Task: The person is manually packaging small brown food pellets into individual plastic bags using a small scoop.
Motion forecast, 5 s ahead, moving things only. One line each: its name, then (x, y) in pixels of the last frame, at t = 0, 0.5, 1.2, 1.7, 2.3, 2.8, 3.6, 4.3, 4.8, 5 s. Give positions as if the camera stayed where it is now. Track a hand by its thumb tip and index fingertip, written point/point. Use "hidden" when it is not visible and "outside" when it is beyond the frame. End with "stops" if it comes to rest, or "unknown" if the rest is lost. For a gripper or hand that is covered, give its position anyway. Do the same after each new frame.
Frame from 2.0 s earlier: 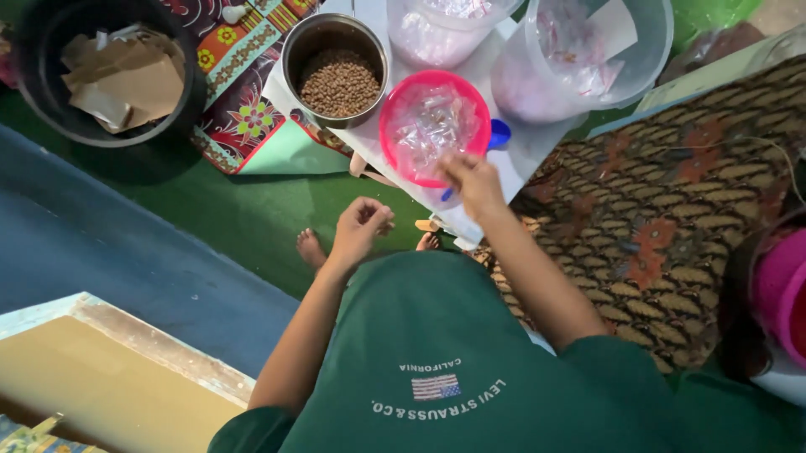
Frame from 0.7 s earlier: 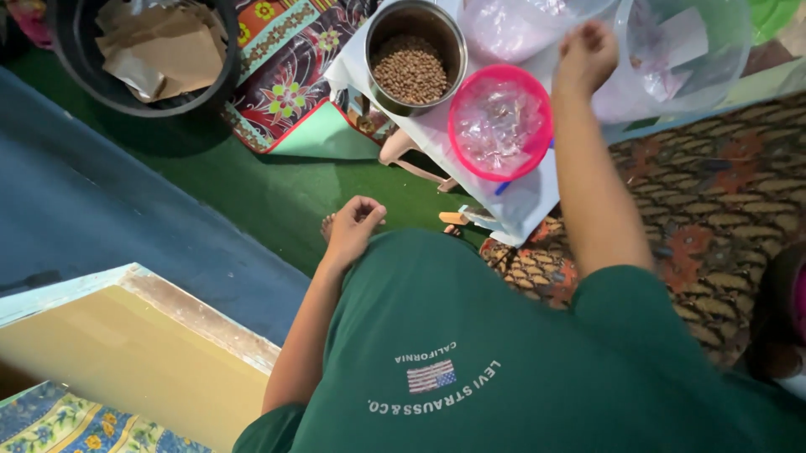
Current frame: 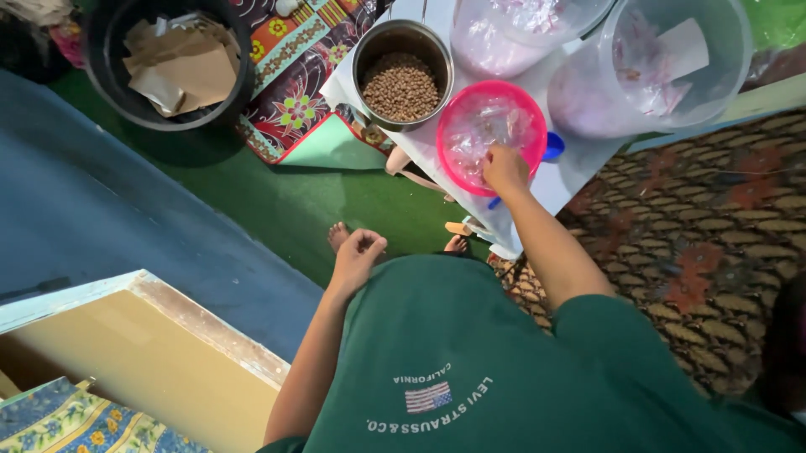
small clear plastic bag: hidden (523, 135) (425, 208) (434, 205) (425, 197) (422, 193) (431, 88) (426, 78) hidden hidden
left hand: (386, 241)/(382, 241) (441, 217)/(433, 209) (426, 229)/(427, 224) (419, 220)/(418, 215) (429, 221)/(424, 220) (411, 200)/(409, 192) (357, 203)/(354, 204) (343, 227)/(342, 228) (399, 215)/(396, 211) (428, 198)/(427, 192)
right hand: (488, 162)/(488, 159) (507, 171)/(515, 146) (437, 218)/(430, 188) (427, 211)/(430, 199) (429, 210)/(428, 206) (429, 203)/(437, 188) (462, 93)/(456, 96) (444, 63)/(451, 63) (564, 70)/(571, 73) (530, 171)/(528, 176)

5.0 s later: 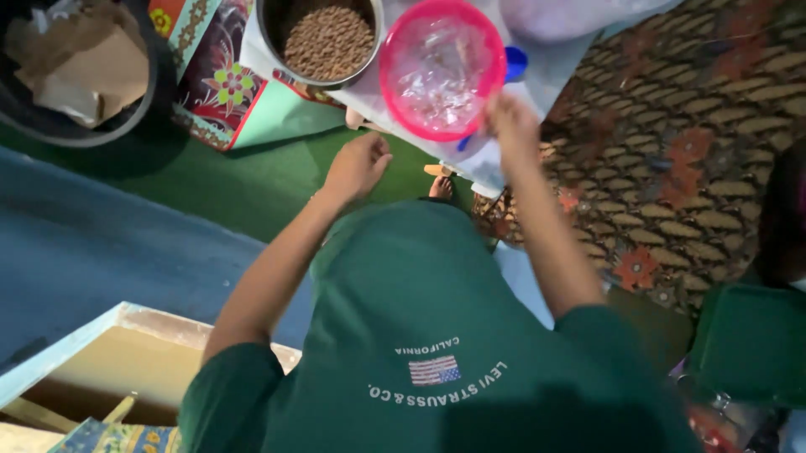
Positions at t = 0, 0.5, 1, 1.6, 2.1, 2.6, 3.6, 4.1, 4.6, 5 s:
small clear plastic bag: hidden hidden hidden hidden hidden hidden (374, 167) (376, 177) (405, 168) (381, 171)
left hand: (387, 160)/(385, 154) (404, 79)/(412, 72) (407, 78)/(406, 74) (423, 121)/(421, 114) (406, 115)/(400, 104) (405, 86)/(391, 83) (368, 183)/(370, 177) (388, 196)/(383, 193) (395, 180)/(389, 179) (369, 174)/(363, 170)
right hand: (489, 103)/(488, 110) (486, 198)/(488, 191) (503, 178)/(502, 170) (336, 391)/(243, 347) (358, 136)/(335, 82) (392, 106)/(402, 63) (396, 162)/(410, 138) (378, 191)/(381, 184) (416, 171)/(422, 169) (400, 164)/(394, 160)

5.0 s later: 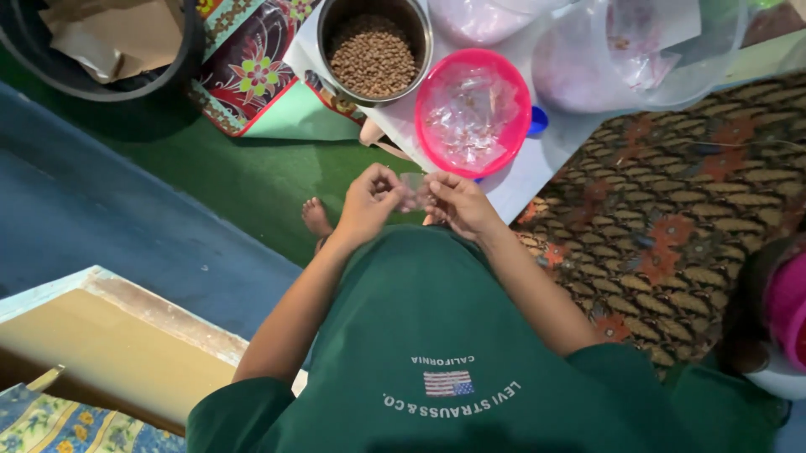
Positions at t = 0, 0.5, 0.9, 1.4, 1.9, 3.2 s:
small clear plastic bag: (413, 187) (419, 93) (398, 55) hidden hidden hidden
left hand: (402, 188)/(398, 183) (359, 189)/(354, 192) (345, 204)/(342, 207) (363, 207)/(361, 209) (387, 212)/(385, 215) (410, 202)/(400, 179)
right hand: (432, 185)/(425, 180) (450, 95)/(454, 93) (411, 43)/(406, 37) (530, 8)/(539, 1) (466, 136)/(476, 100) (432, 187)/(430, 178)

